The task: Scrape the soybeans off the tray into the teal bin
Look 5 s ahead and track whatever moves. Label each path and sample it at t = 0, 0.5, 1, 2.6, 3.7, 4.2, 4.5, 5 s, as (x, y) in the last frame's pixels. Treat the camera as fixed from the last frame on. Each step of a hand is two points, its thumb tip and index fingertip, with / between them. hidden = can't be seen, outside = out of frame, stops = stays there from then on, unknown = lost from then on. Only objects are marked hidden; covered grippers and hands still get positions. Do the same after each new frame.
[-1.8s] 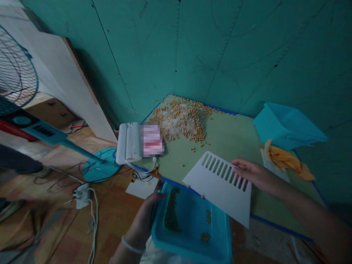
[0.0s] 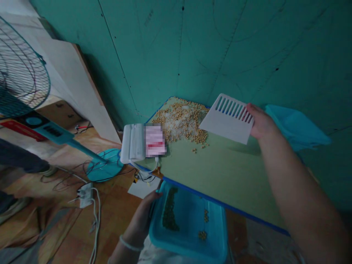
white slotted plastic scraper: (229, 120) (218, 125) (210, 128) (210, 153) hidden (239, 179) (231, 176) (216, 169)
teal bin with beans: (189, 221) (194, 222) hidden (205, 225) (203, 225) (199, 224) (198, 224) (190, 220)
right hand: (244, 106)/(243, 110) (234, 113)/(229, 116) (224, 115)/(225, 115) (226, 142)/(227, 142) unknown

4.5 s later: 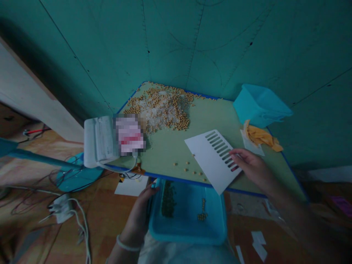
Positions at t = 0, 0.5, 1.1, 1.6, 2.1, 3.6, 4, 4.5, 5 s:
white slotted plastic scraper: (214, 159) (199, 155) (196, 157) (193, 165) (194, 171) stops
teal bin with beans: (188, 210) (180, 209) (183, 212) (183, 212) (183, 213) stops
left hand: (158, 188)/(154, 181) (151, 186)/(145, 182) (156, 190)/(159, 180) (155, 190)/(158, 180) (155, 190)/(157, 180) (156, 191)/(160, 183) stops
right hand: (231, 156)/(229, 154) (213, 147)/(209, 140) (210, 149)/(206, 143) (207, 156)/(201, 149) (207, 159)/(200, 152) (207, 159)/(203, 153) stops

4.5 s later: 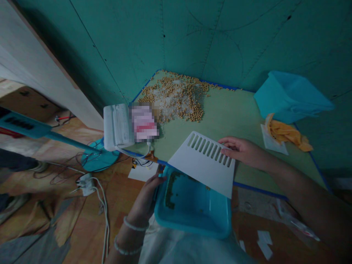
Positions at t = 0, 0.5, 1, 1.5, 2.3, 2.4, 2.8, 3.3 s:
white slotted plastic scraper: (205, 162) (205, 162) (206, 159) (221, 124) (213, 94) (214, 96) (213, 101) (209, 106)
right hand: (221, 152)/(216, 146) (221, 152)/(215, 146) (223, 147)/(218, 144) (240, 109)/(236, 106) (234, 70)/(235, 75) (233, 74)/(234, 79) (228, 81)/(229, 85) (222, 85)/(223, 89)

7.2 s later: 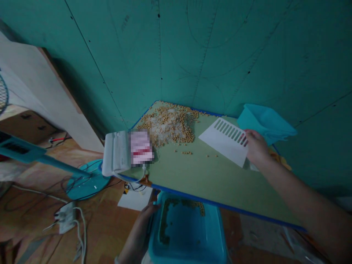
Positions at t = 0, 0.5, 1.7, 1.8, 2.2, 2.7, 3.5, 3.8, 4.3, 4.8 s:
white slotted plastic scraper: (227, 141) (235, 151) (206, 149) (205, 149) (199, 148) (195, 154) (190, 173) (190, 174) (190, 177) (193, 184)
teal bin with beans: (187, 230) (187, 230) (185, 228) (184, 227) (183, 227) (182, 224) (179, 223) (191, 228) (190, 226) (183, 227)
right hand: (244, 129)/(244, 133) (250, 142)/(252, 141) (218, 140)/(219, 138) (216, 140)/(217, 138) (208, 138)/(210, 136) (204, 144)/(205, 141) (199, 158)/(200, 154) (201, 159)/(201, 156) (201, 162)/(201, 159) (203, 168)/(203, 164)

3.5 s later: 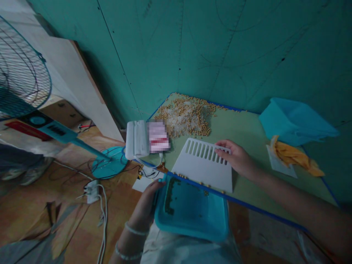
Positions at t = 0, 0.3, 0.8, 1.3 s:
white slotted plastic scraper: (205, 164) (205, 165) (205, 168) (208, 175)
teal bin with beans: (192, 208) (204, 215) (202, 212) (195, 212)
left hand: (168, 184)/(171, 177) (177, 186)/(181, 179) (177, 185)/(180, 180) (169, 186)/(172, 182)
right hand: (216, 150)/(216, 147) (218, 152)/(218, 149) (218, 155)/(217, 152) (220, 160)/(220, 157)

